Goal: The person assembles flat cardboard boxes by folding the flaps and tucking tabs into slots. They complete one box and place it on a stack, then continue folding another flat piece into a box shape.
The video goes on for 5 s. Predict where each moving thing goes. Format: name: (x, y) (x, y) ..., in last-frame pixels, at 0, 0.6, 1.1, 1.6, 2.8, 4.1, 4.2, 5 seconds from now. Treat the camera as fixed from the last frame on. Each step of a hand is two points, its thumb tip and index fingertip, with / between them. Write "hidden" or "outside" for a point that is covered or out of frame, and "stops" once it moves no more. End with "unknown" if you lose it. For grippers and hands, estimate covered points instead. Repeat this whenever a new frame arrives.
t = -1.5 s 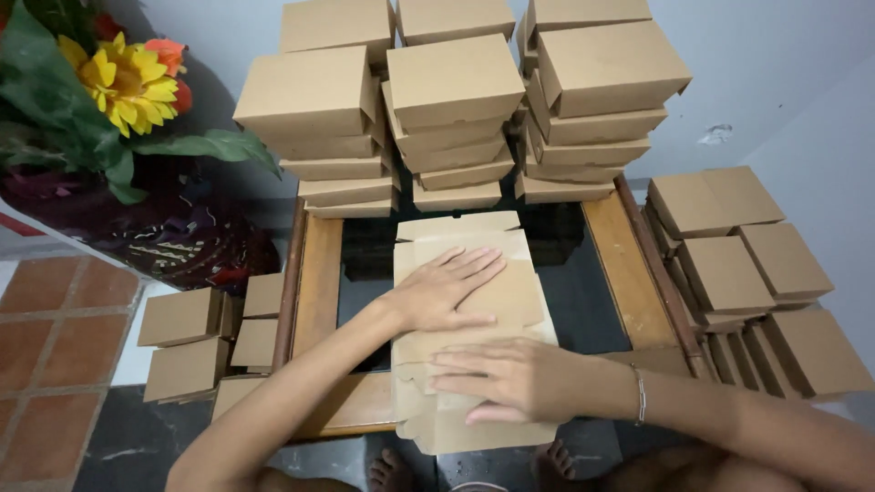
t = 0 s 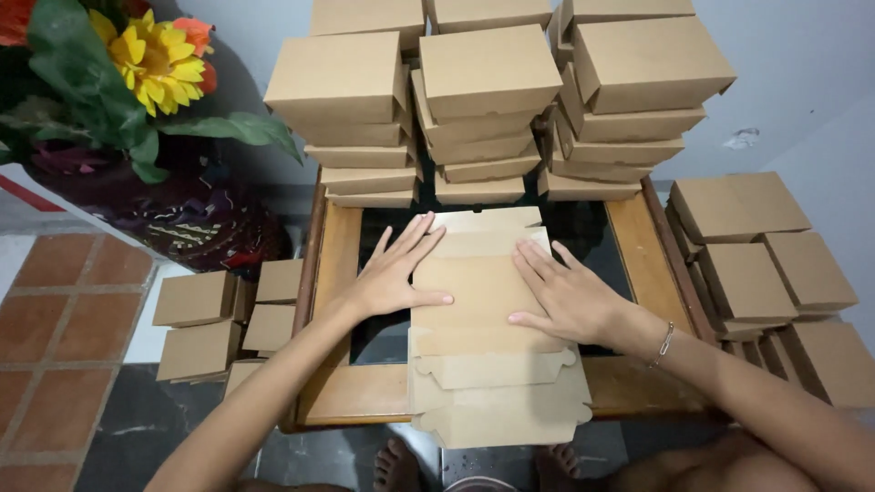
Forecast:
left hand: (456, 306)/(443, 228) (453, 305)/(440, 225) (453, 305)/(437, 225) (455, 304)/(450, 236) (537, 326)/(532, 250) (440, 306)/(446, 252) (436, 323)/(444, 252) (437, 356)/(451, 256)
right hand: (509, 323)/(513, 255) (446, 320)/(438, 255) (437, 318)/(425, 253) (504, 306)/(501, 256) (528, 304)/(531, 249) (528, 301)/(531, 248) (530, 302)/(529, 248) (543, 346)/(524, 252)

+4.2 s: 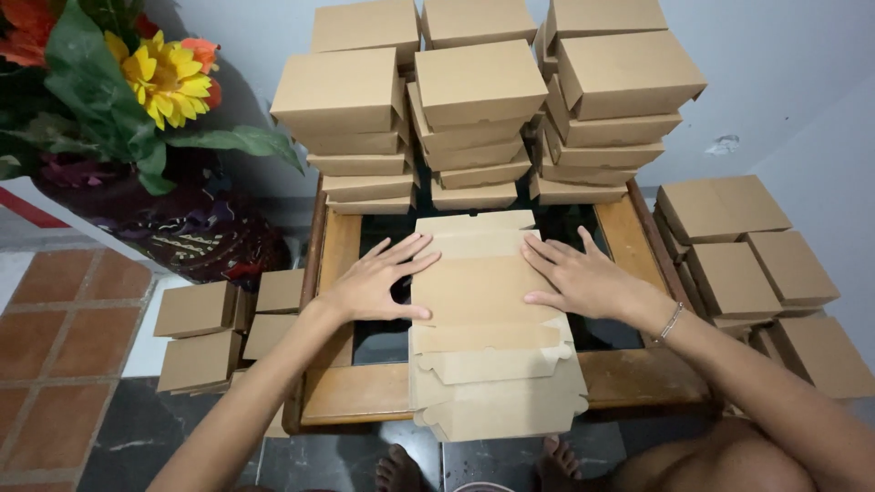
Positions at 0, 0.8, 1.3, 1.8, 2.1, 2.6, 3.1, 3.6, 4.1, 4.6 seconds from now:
flat brown cardboard box blank: (487, 305) (489, 308) (487, 308) (480, 297) (476, 288) (483, 295) (490, 278) (490, 276) (491, 297) (488, 316)
left hand: (435, 321)/(441, 253) (436, 351)/(448, 257) (438, 345)/(447, 260) (445, 314)/(446, 252) (433, 292)/(440, 246) (442, 251)/(454, 240) (445, 211)/(442, 223) (438, 183)/(438, 192) (379, 166)/(483, 219) (509, 239)/(523, 257)
right hand: (525, 299)/(522, 249) (538, 340)/(518, 252) (542, 341)/(526, 263) (532, 319)/(525, 278) (530, 278)/(542, 273) (542, 224)/(535, 220) (497, 319)/(489, 283) (491, 323)/(471, 280) (481, 326)/(480, 309) (481, 352)/(475, 324)

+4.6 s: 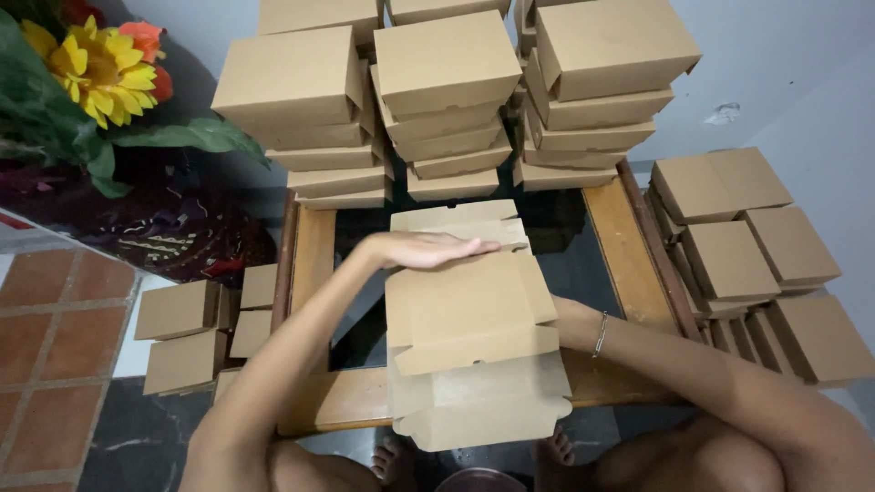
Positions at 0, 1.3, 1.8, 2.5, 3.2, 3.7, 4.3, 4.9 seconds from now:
left hand: (485, 238)/(504, 253) (497, 332)/(518, 257) (493, 330)/(510, 260) (484, 317)/(485, 244) (442, 306)/(417, 219) (435, 309)/(413, 218) stops
right hand: (462, 355)/(457, 322) (433, 489)/(405, 467) (441, 310)/(434, 251) (467, 302)/(469, 233) (480, 303)/(490, 237) (467, 300)/(458, 246) (428, 290)/(410, 254) (431, 288)/(412, 255)

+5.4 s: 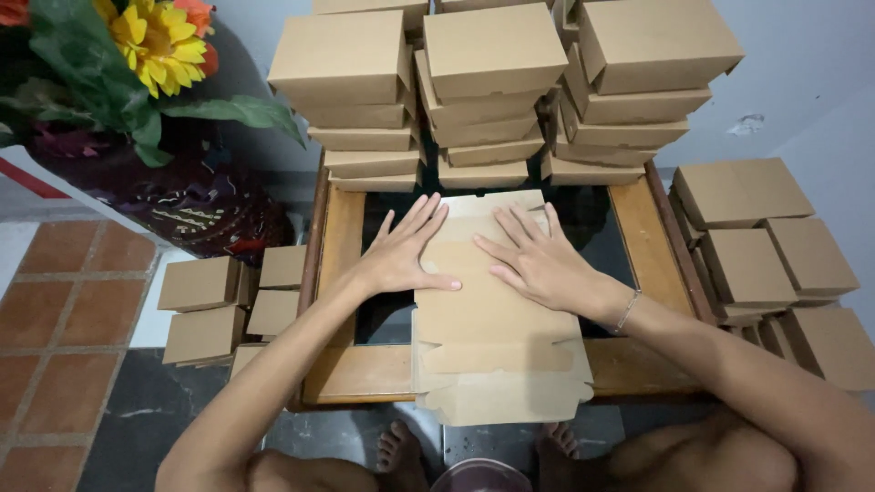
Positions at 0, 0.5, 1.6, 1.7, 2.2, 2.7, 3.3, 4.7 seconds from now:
flat brown cardboard box blank: (494, 292) (495, 292) (497, 295) (496, 296) (496, 293) (494, 291) (492, 286) (489, 275)
left hand: (463, 292)/(447, 209) (465, 292)/(447, 211) (533, 278)/(536, 232) (530, 279)/(535, 234) (481, 276)/(494, 241) (433, 271)/(450, 240) (439, 246)/(448, 245) (444, 224)/(454, 211)
right hand: (491, 269)/(474, 238) (530, 269)/(517, 241) (535, 271)/(536, 227) (537, 271)/(535, 227) (535, 270)/(537, 229) (537, 268)/(535, 229) (547, 259)/(535, 244) (558, 258)/(554, 234)

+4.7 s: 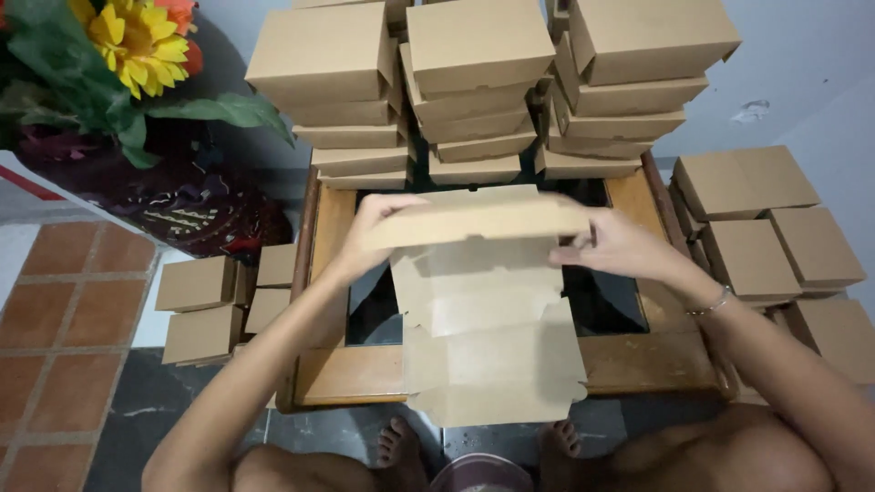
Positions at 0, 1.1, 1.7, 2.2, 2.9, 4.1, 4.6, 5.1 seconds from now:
flat brown cardboard box blank: (479, 273) (496, 352) (492, 311) (490, 314) stops
left hand: (432, 222)/(442, 208) (496, 264)/(487, 261) (446, 226)/(442, 225) (442, 228)/(442, 234) (439, 242)/(436, 238) (479, 262)/(475, 254) (546, 293)/(532, 250) (559, 325)/(545, 266)
right hand: (549, 256)/(546, 230) (521, 253)/(504, 253) (534, 239)/(540, 209) (528, 226)/(523, 213) (544, 241)/(525, 237) (549, 259)/(532, 255) (538, 240)/(535, 244) (505, 238)/(522, 234)

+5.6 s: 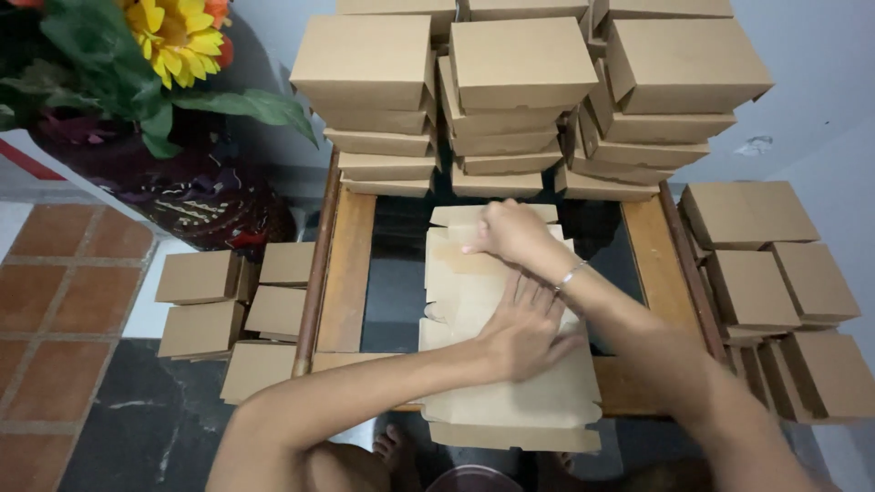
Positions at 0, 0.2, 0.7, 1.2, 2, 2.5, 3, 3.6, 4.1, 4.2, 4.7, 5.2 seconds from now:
flat brown cardboard box blank: (505, 331) (505, 329) (507, 333) (507, 327) (506, 322) (508, 321) (501, 310) (523, 264) (570, 285) (570, 285) (581, 288) (582, 293)
left hand: (584, 342)/(565, 292) (579, 342)/(554, 318) (572, 329)/(559, 290) (574, 311)/(542, 262) (493, 278)/(464, 233) (466, 265)/(463, 233) (435, 222)/(434, 226) (403, 227)/(407, 227) (450, 327)/(453, 287) (447, 333)/(456, 292) (477, 363)/(473, 315) (480, 353)/(473, 328)
right hand: (470, 249)/(488, 239) (442, 249)/(461, 236) (466, 252)/(500, 235) (540, 255)/(567, 258) (548, 252)/(580, 260) (577, 233)/(590, 248) (577, 232)/(576, 256) (636, 294)/(642, 251) (670, 204)/(697, 174) (607, 244)/(616, 211) (498, 342)/(491, 297) (492, 355)/(488, 311)

